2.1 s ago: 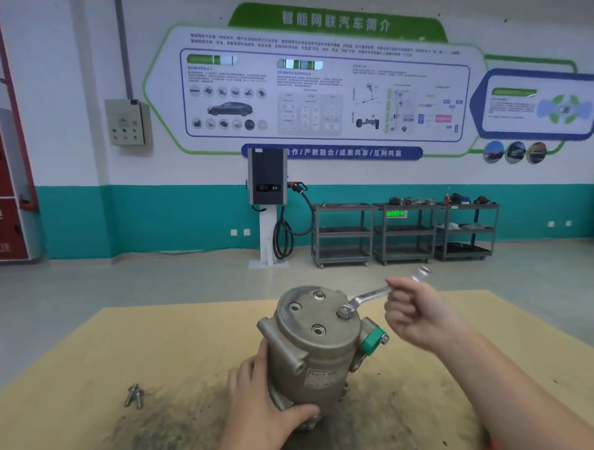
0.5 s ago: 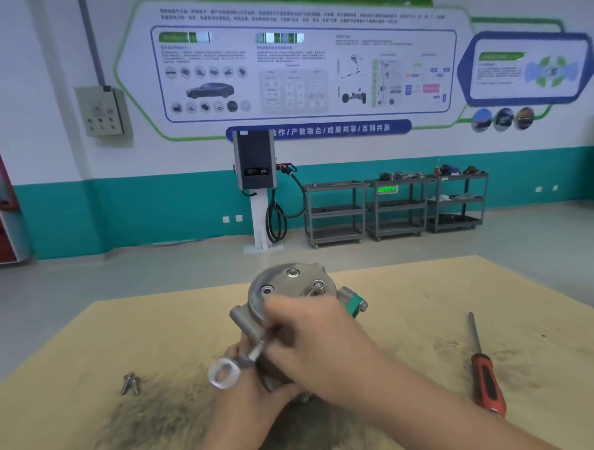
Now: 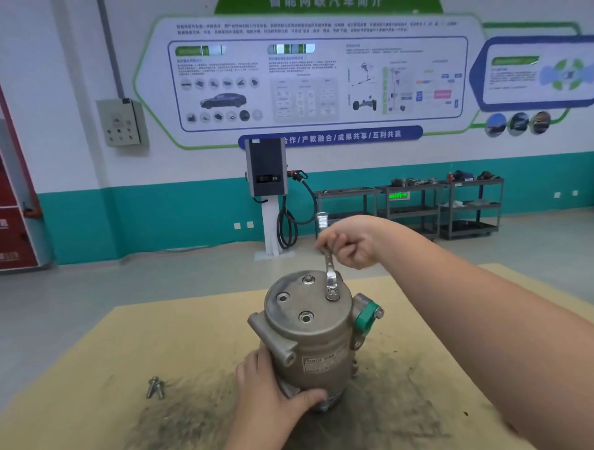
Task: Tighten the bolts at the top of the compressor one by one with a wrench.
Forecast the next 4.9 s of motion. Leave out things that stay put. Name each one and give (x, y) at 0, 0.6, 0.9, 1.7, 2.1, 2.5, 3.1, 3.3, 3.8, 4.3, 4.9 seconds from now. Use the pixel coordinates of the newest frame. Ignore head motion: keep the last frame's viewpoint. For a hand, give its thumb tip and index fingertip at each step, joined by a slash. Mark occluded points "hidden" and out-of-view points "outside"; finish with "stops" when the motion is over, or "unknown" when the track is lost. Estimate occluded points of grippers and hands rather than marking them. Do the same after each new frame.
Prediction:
silver ring wrench: (328, 255) (310, 342) (311, 263) (321, 353) (324, 258) (402, 273) (314, 336) (277, 285) (365, 258) (354, 255) (405, 303)
gray metal compressor: (311, 339) (317, 323) (321, 336) (317, 329) (327, 334) (332, 335) (328, 324) (325, 343) (335, 330) (323, 332) (306, 334)
steel hex bolt: (332, 297) (349, 295) (347, 297) (344, 295) (351, 295) (359, 292) (361, 292) (361, 291) (361, 289) (350, 293) (317, 272)
left hand: (325, 395)/(278, 343) (326, 383)/(281, 332) (332, 385)/(270, 320) (331, 378)/(280, 320) (334, 385)/(267, 316) (339, 383)/(275, 314) (333, 380)/(281, 331) (342, 379)/(266, 315) (347, 370)/(274, 304) (341, 381)/(274, 320) (219, 381)/(237, 349)
right hand: (317, 250)/(317, 252) (311, 343)/(317, 340) (298, 256)/(294, 261) (318, 359)/(324, 356) (314, 247)/(316, 248) (396, 264)/(410, 272) (311, 341)/(304, 338) (277, 286)/(288, 292) (353, 250)/(362, 255) (340, 248)/(349, 258) (380, 269)/(361, 269)

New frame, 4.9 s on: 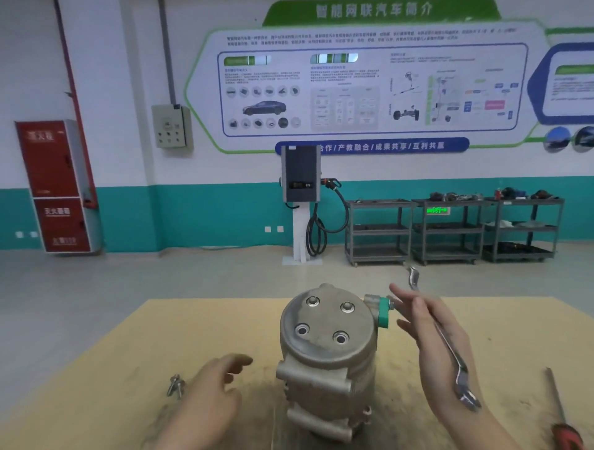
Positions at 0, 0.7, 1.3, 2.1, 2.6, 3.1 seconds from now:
silver ring wrench: (443, 338) hidden hidden (386, 325) (481, 289) (434, 299)
gray metal compressor: (329, 357) hidden hidden (335, 362) (347, 345) (353, 341)
steel hex bolt: (180, 387) hidden hidden (345, 312) (374, 318) (374, 318)

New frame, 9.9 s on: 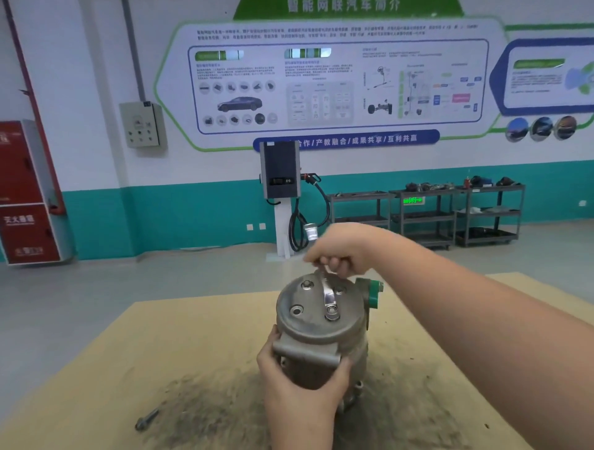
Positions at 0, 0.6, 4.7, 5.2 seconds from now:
silver ring wrench: (322, 273) (388, 381) (269, 334) (329, 335)
gray metal compressor: (321, 339) (339, 330) hidden hidden
steel hex bolt: (331, 315) (369, 313) hidden (365, 303)
left hand: (359, 364)/(286, 324) (362, 362)/(301, 324) unknown
right hand: (309, 268)/(316, 273) (360, 371)/(374, 381) (269, 330)/(284, 325) unknown

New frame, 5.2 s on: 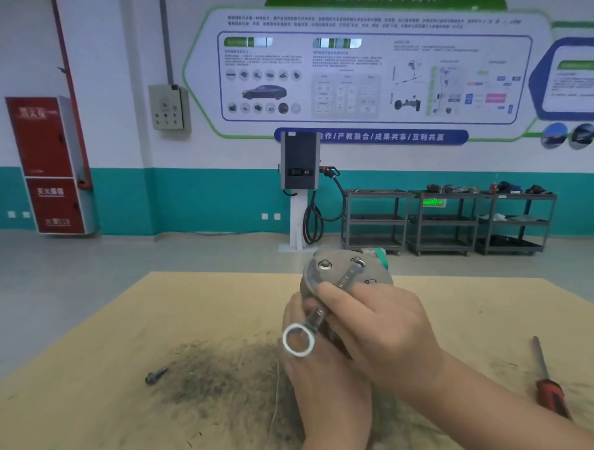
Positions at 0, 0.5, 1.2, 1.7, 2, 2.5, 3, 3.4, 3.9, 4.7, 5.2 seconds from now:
silver ring wrench: (340, 303) (412, 309) (423, 318) (423, 314) (424, 314) (424, 313) (497, 315) (456, 302) (438, 305) (427, 286) (425, 262)
gray metal compressor: hidden (346, 315) (355, 316) (353, 316) (355, 318) (364, 319) (356, 318) (355, 318) (339, 318) (344, 320) (347, 318)
steel hex bolt: (156, 376) (156, 376) (159, 369) (255, 322) (353, 273) (351, 292) (359, 283) (359, 283) (359, 283) (354, 285) (360, 285)

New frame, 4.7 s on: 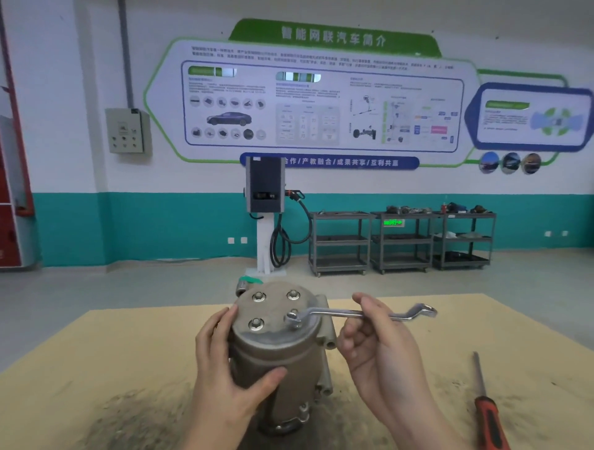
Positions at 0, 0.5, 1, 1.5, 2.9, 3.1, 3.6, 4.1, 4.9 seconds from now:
silver ring wrench: (362, 315) (362, 291) (349, 280) (361, 295) (353, 289) (398, 334) (227, 353) (331, 282) (229, 362)
gray metal compressor: (281, 357) (283, 356) (286, 355) (286, 355) (288, 355) (291, 357) (279, 369) (287, 350) (287, 366)
steel hex bolt: (292, 318) (300, 317) (303, 318) (304, 319) (315, 315) (320, 315) (316, 316) (312, 317) hidden
left hand: (289, 375)/(240, 303) (290, 389)/(220, 309) (286, 383)/(228, 308) (292, 386)/(234, 317) (300, 376)/(235, 318) (279, 360)/(228, 317) (305, 400)/(236, 337) (307, 417)/(255, 322) (305, 408)/(266, 349)
right hand: (358, 300)/(350, 297) (358, 279)/(351, 275) (345, 274)/(344, 269) (354, 287)/(357, 278) (339, 287)/(341, 284) (385, 323)/(383, 310) (243, 337)/(233, 336) (322, 278)/(324, 276) (242, 352)/(239, 344)

